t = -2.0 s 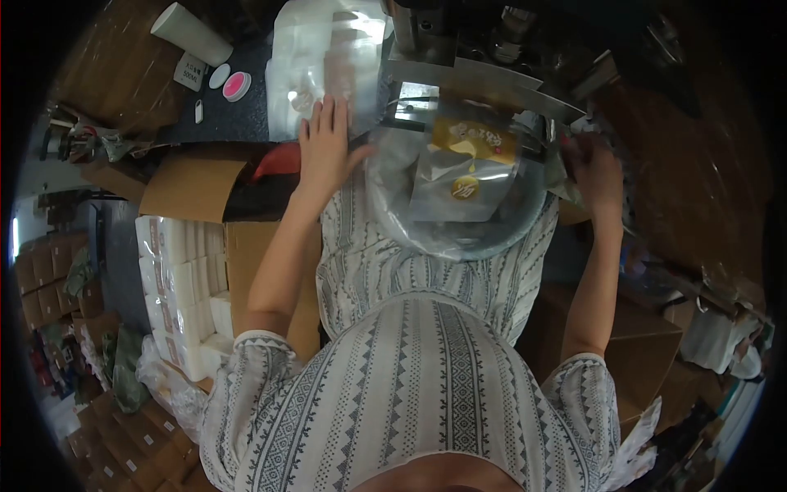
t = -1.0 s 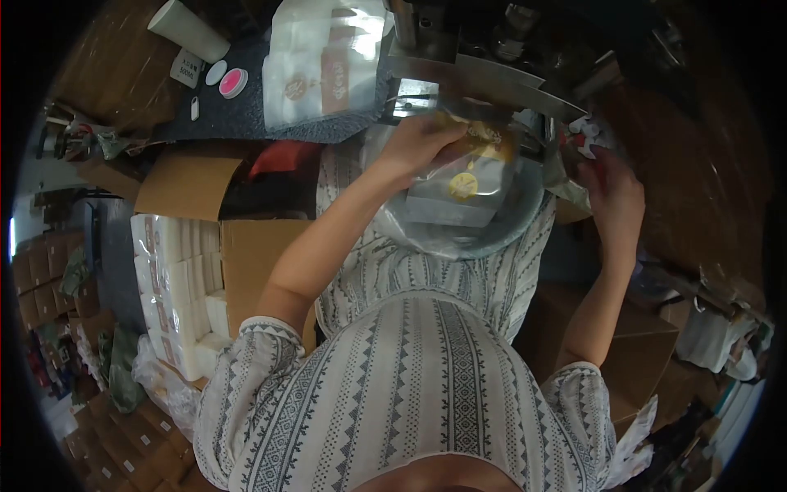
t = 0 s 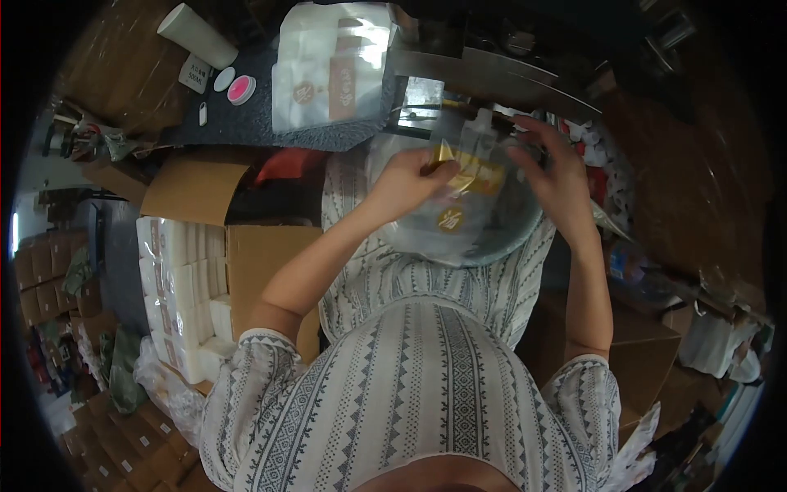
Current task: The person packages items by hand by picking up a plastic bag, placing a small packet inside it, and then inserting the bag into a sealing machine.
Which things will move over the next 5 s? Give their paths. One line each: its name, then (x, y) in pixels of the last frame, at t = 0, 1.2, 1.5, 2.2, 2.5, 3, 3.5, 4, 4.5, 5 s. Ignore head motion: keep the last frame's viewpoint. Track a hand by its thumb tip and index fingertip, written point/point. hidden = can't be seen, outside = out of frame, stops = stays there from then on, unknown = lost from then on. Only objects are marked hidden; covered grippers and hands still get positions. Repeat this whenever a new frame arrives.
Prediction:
clear pouch with yellow label: (327, 91) (411, 158) (467, 179) (466, 172) (466, 172) hidden hidden hidden hidden hidden
clear pouch with yellow label: hidden (330, 90) (330, 90) (350, 134) (409, 167) (466, 180) (467, 172) hidden hidden hidden
clear pouch with yellow label: hidden hidden hidden hidden hidden hidden (333, 104) (326, 143) (445, 181) (461, 174)
small white plastic spout: hidden hidden hidden hidden hidden hidden hidden (546, 156) (480, 161) hidden
left hand: (449, 169)/(448, 174) (416, 183)/(416, 176) (462, 147)/(458, 155) (353, 155)/(351, 152) (404, 184)/(403, 175) (465, 133)/(469, 139) (361, 65)/(333, 40) (343, 158)/(344, 143) (440, 200)/(442, 190) (415, 108)/(406, 106)
right hand: (513, 154)/(514, 124) (479, 171)/(484, 163) (544, 160)/(550, 140) (575, 166)/(573, 157) (482, 172)/(478, 150) (565, 165)/(575, 142) (585, 170)/(591, 164) (549, 159)/(554, 145) (474, 176)/(472, 154) (573, 153)/(575, 145)

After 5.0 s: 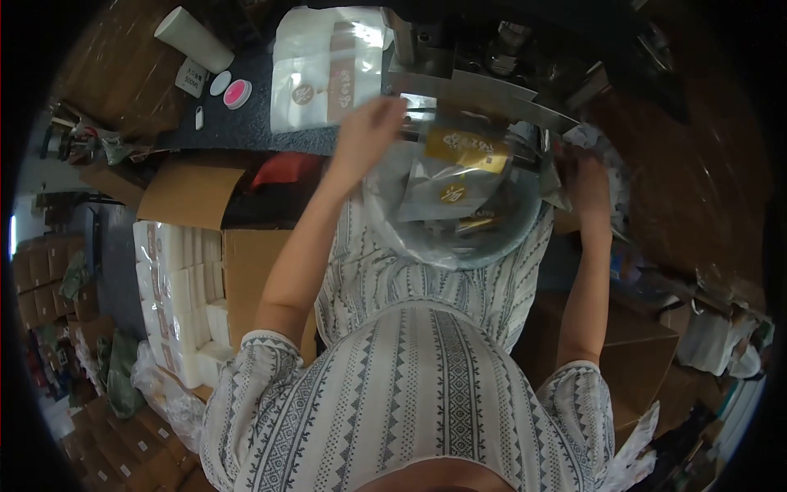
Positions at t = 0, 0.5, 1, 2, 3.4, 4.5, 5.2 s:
clear pouch with yellow label: (326, 91) (329, 134) (442, 198) (459, 170) hidden hidden hidden
clear pouch with yellow label: hidden hidden (329, 100) (331, 118) (408, 157) (462, 183) (460, 176)
clear pouch with yellow label: hidden hidden hidden hidden hidden (328, 91) (340, 139)
left hand: (410, 112)/(401, 110) (339, 147)/(335, 147) (439, 181)/(432, 183) (334, 155)/(334, 122) (387, 185)/(391, 175) (454, 152)/(458, 159) (345, 165)/(343, 154)
right hand: (567, 155)/(569, 146) (473, 158)/(475, 139) (482, 157)/(481, 133) (577, 167)/(578, 148) (490, 167)/(499, 156) (542, 157)/(547, 145) (532, 159)/(538, 144)

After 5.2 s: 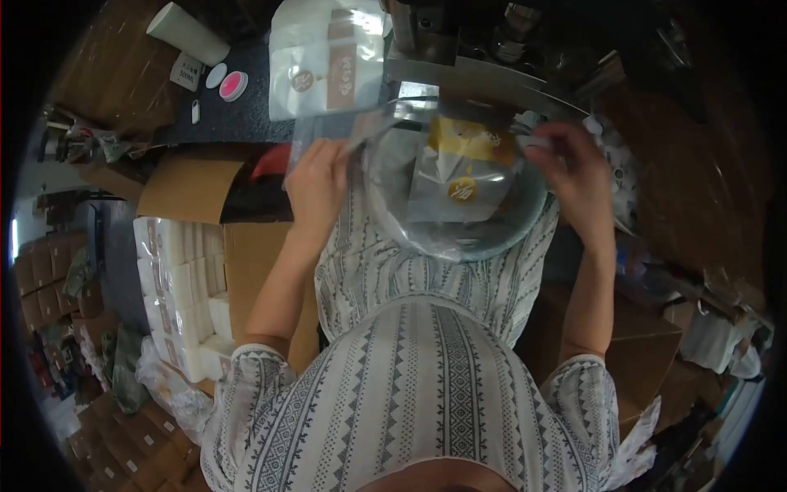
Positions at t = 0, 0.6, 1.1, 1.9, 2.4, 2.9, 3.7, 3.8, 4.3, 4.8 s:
clear pouch with yellow label: (338, 129) (464, 173) (464, 167) hidden hidden hidden hidden hidden hidden hidden
clear pouch with yellow label: hidden (325, 80) (327, 117) (465, 177) (467, 166) hidden hidden hidden hidden hidden
clear pouch with yellow label: hidden hidden hidden (327, 83) (328, 105) (393, 155) (466, 170) (466, 170) hidden hidden
clear pouch with yellow label: hidden hidden hidden hidden hidden (325, 81) (325, 97) (327, 127) (441, 202) (460, 173)
small white plastic spout: hidden hidden hidden hidden hidden hidden hidden hidden (482, 150) (500, 162)
left hand: (344, 156)/(342, 145) (463, 122)/(465, 138) (351, 140)/(345, 116) (466, 142)/(462, 156) (364, 137)/(355, 113) (370, 171)/(371, 163) (361, 123)/(347, 103) (345, 141)/(337, 127) (449, 185)/(440, 184) (454, 180)/(442, 176)
right hand: (539, 151)/(545, 135) (566, 167)/(572, 148) (588, 158)/(590, 154) (540, 150)/(548, 127) (589, 168)/(596, 154) (471, 155)/(468, 127) (584, 164)/(588, 153) (574, 163)/(577, 152) (495, 166)/(483, 144) (515, 168)/(502, 148)

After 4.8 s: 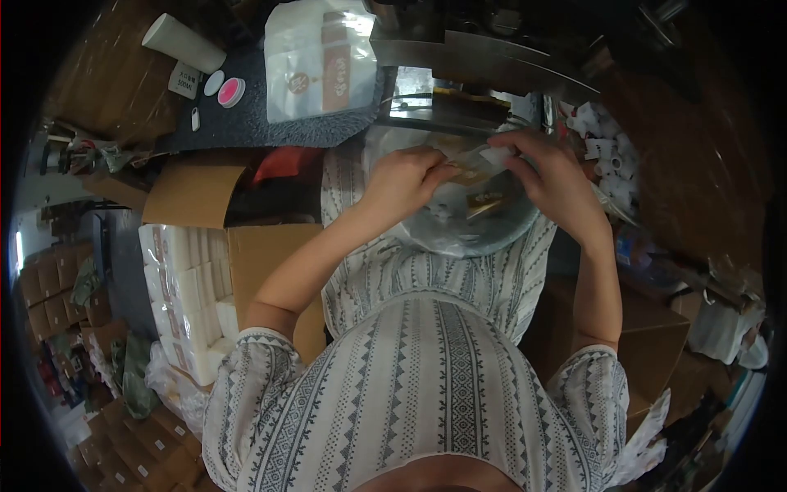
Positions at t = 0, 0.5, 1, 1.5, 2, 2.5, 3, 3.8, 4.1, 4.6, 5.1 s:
clear pouch with yellow label: (453, 167) (464, 183) (458, 166) (458, 166) hidden hidden hidden hidden hidden hidden hidden
clear pouch with yellow label: (321, 81) (321, 81) (320, 88) (384, 153) (464, 172) (465, 165) hidden hidden hidden hidden hidden
clear pouch with yellow label: hidden hidden hidden hidden (320, 81) (321, 105) (318, 127) (342, 152) (406, 165) (460, 173) (459, 171)
clear pouch with yellow label: hidden hidden hidden hidden hidden hidden hidden (311, 112) (311, 112) (311, 112) (340, 146)
small white plastic spout: (496, 155) (485, 111) hidden hidden hidden hidden hidden hidden hidden hidden hidden
small white plastic spout: hidden hidden hidden hidden hidden hidden hidden (460, 143) (456, 160) hidden hidden
left hand: (452, 175)/(440, 172) (465, 159)/(463, 164) (361, 115)/(345, 87) (388, 173)/(387, 167) (453, 126)/(453, 142) (353, 75)/(328, 49) (334, 156)/(331, 138) (339, 167)/(344, 151) (405, 181)/(409, 174) (453, 127)/(454, 140) (340, 161)/(340, 151)
right hand: (511, 161)/(496, 141) (525, 139)/(523, 115) (582, 153)/(588, 146) (468, 152)/(459, 126) (588, 155)/(599, 140) (594, 167)/(600, 161) (589, 145)/(590, 135) (473, 155)/(466, 134) (467, 170)/(452, 143) (571, 137)/(577, 126) (470, 156)/(475, 132)

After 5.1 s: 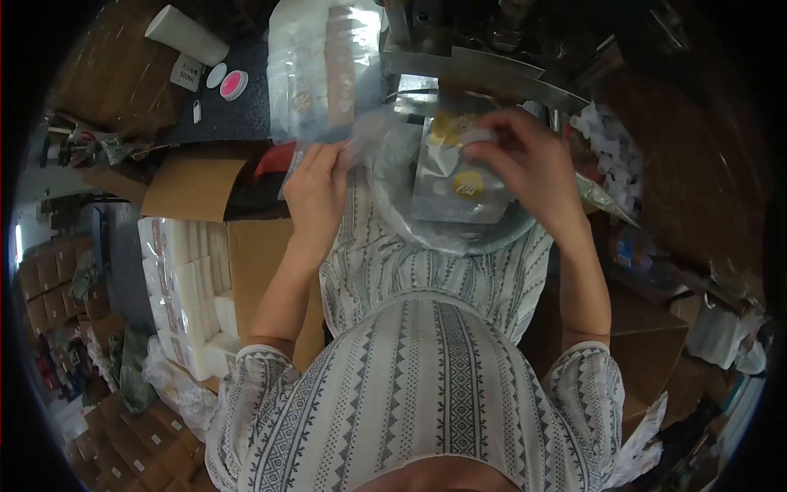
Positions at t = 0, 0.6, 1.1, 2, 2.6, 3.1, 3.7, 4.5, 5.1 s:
clear pouch with yellow label: (344, 140) (469, 166) (467, 160) hidden hidden hidden hidden hidden hidden
clear pouch with yellow label: hidden (325, 99) (329, 109) (471, 167) (470, 160) hidden hidden hidden hidden
clear pouch with yellow label: hidden hidden hidden (325, 84) (334, 121) (461, 183) (470, 160) hidden hidden
clear pouch with yellow label: hidden hidden hidden hidden hidden (323, 76) (328, 99) (469, 160) (468, 157)
small white plastic spout: hidden hidden hidden hidden (552, 136) (482, 107) hidden hidden hidden
left hand: (344, 156)/(343, 145) (465, 119)/(469, 135) (362, 145)/(352, 110) (464, 129)/(461, 142) (335, 146)/(336, 135) (456, 155)/(450, 163) (358, 117)/(347, 95) (470, 120)/(470, 130) (368, 52)/(342, 20)
right hand: (476, 152)/(481, 128) (567, 147)/(576, 126) (577, 145)/(580, 136) (545, 140)/(547, 121) (563, 136)/(564, 128) (506, 134)/(514, 109) (581, 150)/(585, 134) (540, 146)/(542, 121) (594, 161)/(597, 150)

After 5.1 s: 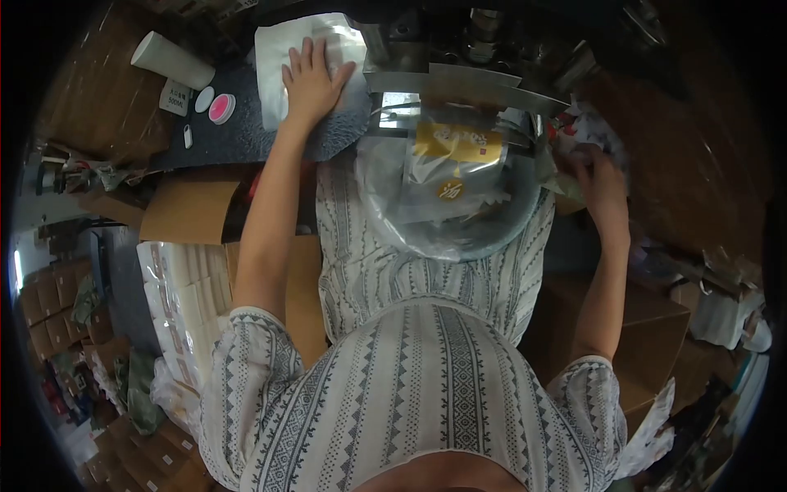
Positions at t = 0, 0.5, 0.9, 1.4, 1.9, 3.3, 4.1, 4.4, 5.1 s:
clear pouch with yellow label: (312, 86) (314, 154) (377, 176) (453, 181) (448, 173) hidden hidden hidden hidden
clear pouch with yellow label: hidden hidden (310, 126) (310, 126) (317, 145) (449, 179) hidden hidden hidden
clear pouch with yellow label: hidden hidden hidden hidden (310, 102) (341, 163) (452, 172) (452, 172) hidden
clear pouch with yellow label: hidden hidden hidden hidden hidden (310, 104) (311, 93) (311, 111) (350, 164)
left hand: (350, 68)/(323, 37) (343, 165)/(340, 143) (384, 195)/(387, 187) (454, 135)/(455, 146) (334, 166)/(327, 158) (338, 176)/(338, 168) (339, 67)/(344, 72) (344, 52)/(320, 30) (342, 179)/(342, 169)
right hand: (580, 160)/(583, 149) (575, 148)/(579, 136) (465, 180)/(449, 159) (552, 142)/(552, 121) (510, 155)/(510, 130) (460, 153)/(468, 138) (583, 163)/(587, 149) (569, 155)/(570, 147) (489, 161)/(486, 138)

